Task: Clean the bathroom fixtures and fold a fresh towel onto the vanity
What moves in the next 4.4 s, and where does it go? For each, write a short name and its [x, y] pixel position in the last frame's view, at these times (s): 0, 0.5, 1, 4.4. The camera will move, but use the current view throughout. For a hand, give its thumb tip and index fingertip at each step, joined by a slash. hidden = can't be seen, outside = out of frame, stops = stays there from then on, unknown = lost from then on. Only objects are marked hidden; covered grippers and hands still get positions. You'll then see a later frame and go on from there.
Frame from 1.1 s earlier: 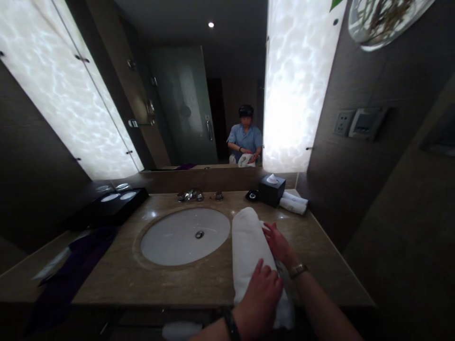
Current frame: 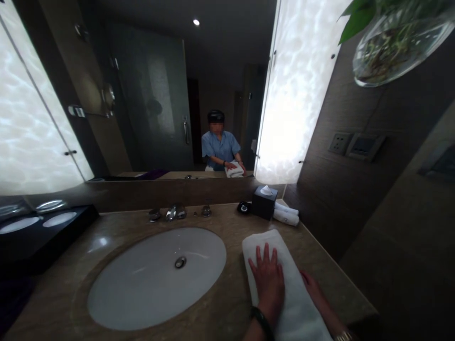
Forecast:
large white towel with logo: [281, 284] [278, 295] [269, 296] hidden
left hand: [275, 266]/[274, 248] [241, 272]/[241, 266] [240, 260]/[237, 263] outside
right hand: [294, 271]/[291, 272] [250, 287]/[246, 291] unknown

